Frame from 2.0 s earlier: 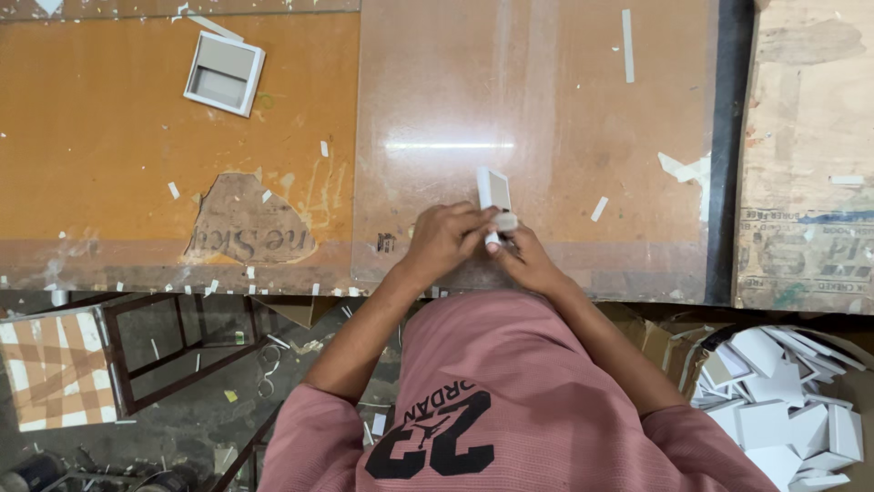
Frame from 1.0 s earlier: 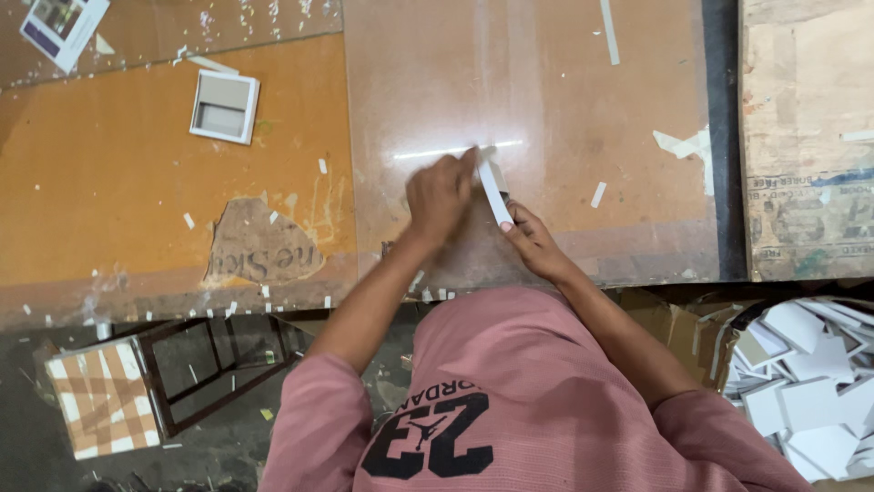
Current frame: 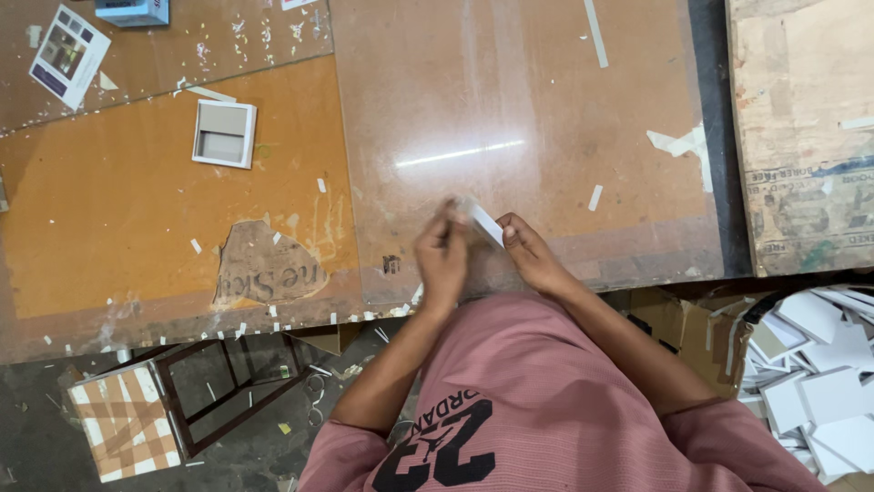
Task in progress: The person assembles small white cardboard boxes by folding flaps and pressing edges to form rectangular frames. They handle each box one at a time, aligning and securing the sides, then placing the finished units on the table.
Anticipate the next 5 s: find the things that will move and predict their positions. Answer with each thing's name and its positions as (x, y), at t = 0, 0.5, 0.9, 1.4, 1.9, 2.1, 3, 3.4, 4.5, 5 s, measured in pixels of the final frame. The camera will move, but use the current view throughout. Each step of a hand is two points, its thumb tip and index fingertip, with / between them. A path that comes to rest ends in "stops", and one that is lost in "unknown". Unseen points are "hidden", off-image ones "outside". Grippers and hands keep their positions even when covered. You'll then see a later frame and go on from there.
small white cardboard box: (483, 225) (470, 211) (472, 229) (467, 223) (460, 220) (473, 226) (496, 225) (493, 234) (502, 221) (505, 207)
flat wooden folding tool: (456, 221) (495, 242) (429, 209) (487, 246) (490, 243) (428, 217) (474, 251) (455, 205) (507, 272) (470, 228)
left hand: (467, 212)/(464, 198) (508, 241)/(507, 225) (434, 212)/(424, 197) (495, 255)/(491, 234) (485, 245)/(486, 231) (432, 220)/(434, 216) (482, 249)/(481, 226) (459, 205)/(457, 188) (510, 280)/(516, 262) (469, 234)/(475, 221)
right hand: (507, 229)/(495, 237) (503, 236)/(491, 238) (503, 228)/(487, 237) (507, 238)/(484, 234) (498, 241)/(484, 230) (496, 243)/(481, 231) (494, 272)/(489, 220) (496, 268)/(489, 226) (499, 258)/(499, 212) (538, 230)/(599, 188)

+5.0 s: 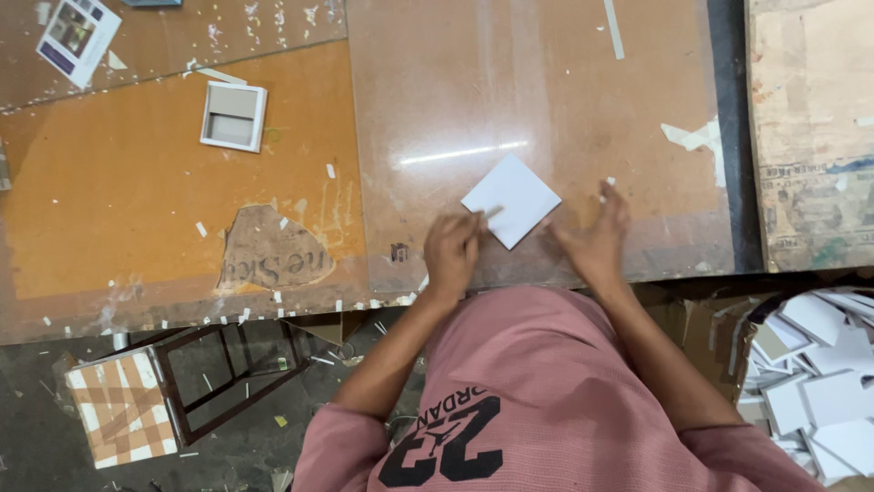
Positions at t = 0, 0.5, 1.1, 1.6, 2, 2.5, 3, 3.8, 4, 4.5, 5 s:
small white cardboard box: (511, 201) (527, 203) (516, 205) (503, 206) (508, 209) (505, 207) (499, 208) (489, 205) (494, 213) (489, 208) (725, 262)
flat wooden folding tool: (475, 221) (488, 169) (478, 187) (496, 236) (493, 187) (486, 215) (493, 234) (484, 235) (468, 196) (475, 248) (445, 272)
left hand: (475, 228)/(481, 214) (504, 174)/(518, 163) (483, 191)/(484, 178) (519, 254)/(533, 248) (513, 197)/(529, 182) (486, 224)/(505, 211) (500, 244)/(502, 220) (511, 227)/(512, 207) (503, 187)/(507, 175) (495, 259)/(507, 244) (452, 282)/(458, 263)
right hand: (544, 226)/(606, 184) (510, 242)/(555, 190) (509, 251)/(544, 194) (515, 243)/(543, 194) (511, 250)/(542, 188) (512, 253)/(538, 196) (512, 252)/(539, 194) (512, 245)/(538, 188) (511, 249)/(535, 189) (512, 250)/(532, 184) (686, 287)/(785, 287)

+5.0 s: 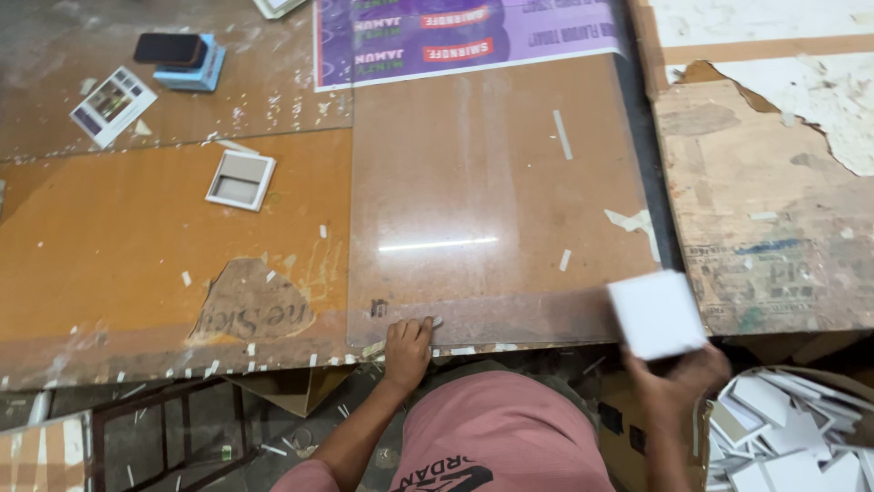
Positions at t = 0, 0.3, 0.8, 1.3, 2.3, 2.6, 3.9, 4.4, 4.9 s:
small white cardboard box: (657, 316) (869, 407) hidden hidden hidden hidden hidden hidden hidden
left hand: (424, 339)/(431, 319) (421, 334)/(428, 315) (378, 322)/(375, 304) (303, 323)/(286, 320) (299, 314)/(284, 317) (300, 310)/(285, 314) (302, 317)/(288, 324) stops
right hand: (631, 348)/(707, 344) (790, 403)/outside (657, 310)/(674, 338) (665, 321)/(666, 349) (666, 320)/(661, 344) (668, 329)/(659, 351) unknown

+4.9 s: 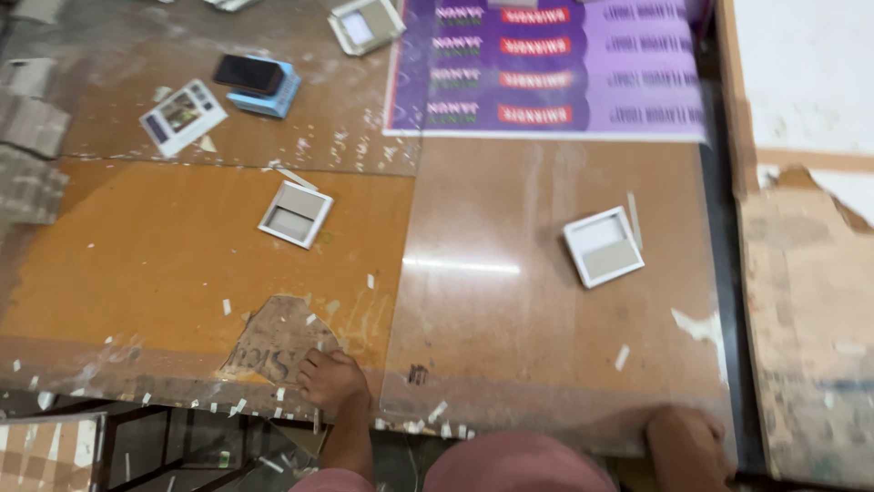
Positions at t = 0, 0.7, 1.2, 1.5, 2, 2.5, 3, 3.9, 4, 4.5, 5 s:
small white cardboard box: (602, 247) (566, 348) (546, 349) (546, 393) (531, 352) (524, 360) (511, 366) (496, 348) (497, 352) (498, 346) (483, 343)
flat wooden folding tool: hidden hidden (497, 345) (531, 352) (537, 354) (517, 360) (481, 337) (501, 367) (471, 346) (485, 360) (491, 370)
left hand: (331, 354)/(315, 358) (338, 356)/(322, 348) (491, 356)/(506, 330) (535, 363)/(544, 340) (531, 361)/(549, 336) (509, 364)/(523, 349) (493, 341)/(488, 322) (491, 364)/(505, 348) (473, 346)/(482, 331) (494, 366)/(493, 346) (498, 376)/(496, 355)

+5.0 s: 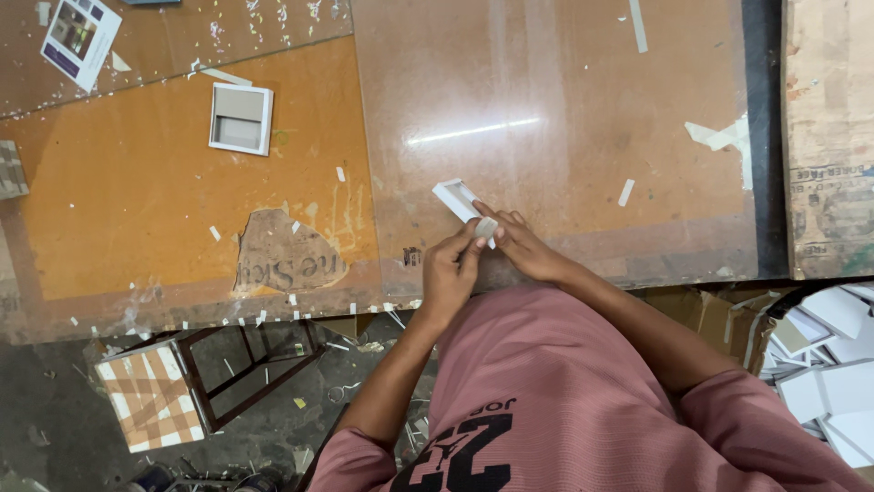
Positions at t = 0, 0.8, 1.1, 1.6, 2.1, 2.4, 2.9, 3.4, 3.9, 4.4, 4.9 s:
small white cardboard box: (463, 208) (470, 213) (474, 208) (488, 197) (489, 224) (487, 222) (479, 223) (487, 212) (508, 172) (504, 171) (477, 192)
flat wooden folding tool: (475, 235) (470, 228) (408, 211) (462, 220) (462, 188) (487, 231) (442, 188) (492, 248) (452, 218) (459, 181) (467, 217)
left hand: (483, 239)/(478, 217) (463, 234)/(468, 209) (417, 202)/(415, 181) (474, 225)/(471, 201) (460, 201)/(465, 174) (478, 235)/(493, 208) (442, 193)/(447, 168) (483, 254)/(495, 230) (456, 222)/(463, 207) (477, 175)/(482, 163) (469, 223)/(474, 207)
right hand: (501, 234)/(478, 208) (493, 230)/(478, 209) (489, 249)/(482, 197) (491, 239)/(492, 195) (480, 262)/(484, 204) (489, 259)/(483, 215) (494, 256)/(483, 220) (491, 249)/(486, 211) (547, 210)/(583, 170) (516, 207)/(519, 181) (500, 235)/(517, 170)

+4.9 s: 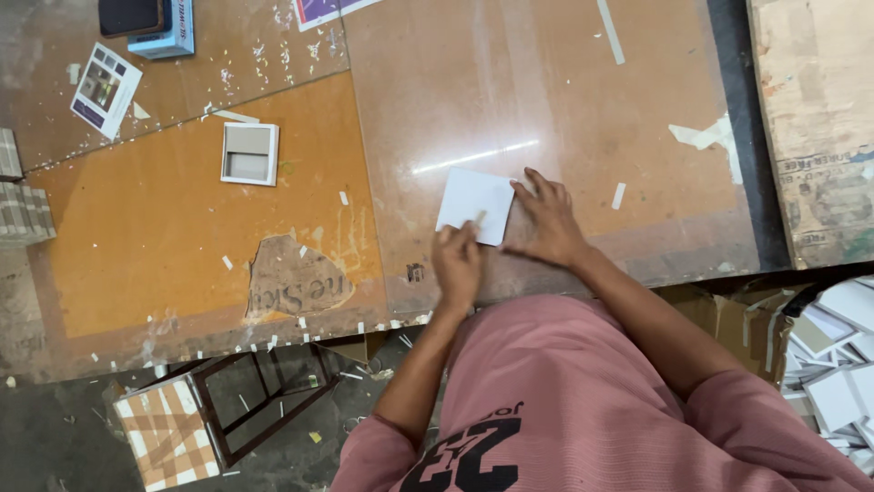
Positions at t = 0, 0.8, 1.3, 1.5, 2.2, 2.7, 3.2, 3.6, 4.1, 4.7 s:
small white cardboard box: (475, 206) (476, 206) (471, 208) (467, 206) (471, 198) (466, 207) (464, 209) (465, 215) (612, 215) (852, 321)
flat wooden folding tool: (468, 231) (457, 257) (456, 180) (495, 199) (455, 186) (464, 251) (462, 234) (440, 273) stops
left hand: (471, 237)/(475, 222) (463, 254)/(471, 244) (466, 182)/(468, 170) (501, 208)/(506, 198) (474, 179)/(483, 167) (481, 251)/(491, 236) (481, 217)/(484, 209) (457, 276)/(454, 265) (447, 275)/(442, 264) (447, 276)/(439, 264)
right hand: (503, 247)/(514, 184) (490, 249)/(508, 187) (493, 250)/(508, 170) (495, 243)/(511, 169) (490, 236)/(512, 167) (492, 249)/(493, 191) (496, 239)/(502, 186) (490, 251)/(473, 172) (644, 222)/(595, 186) outside/(838, 286)

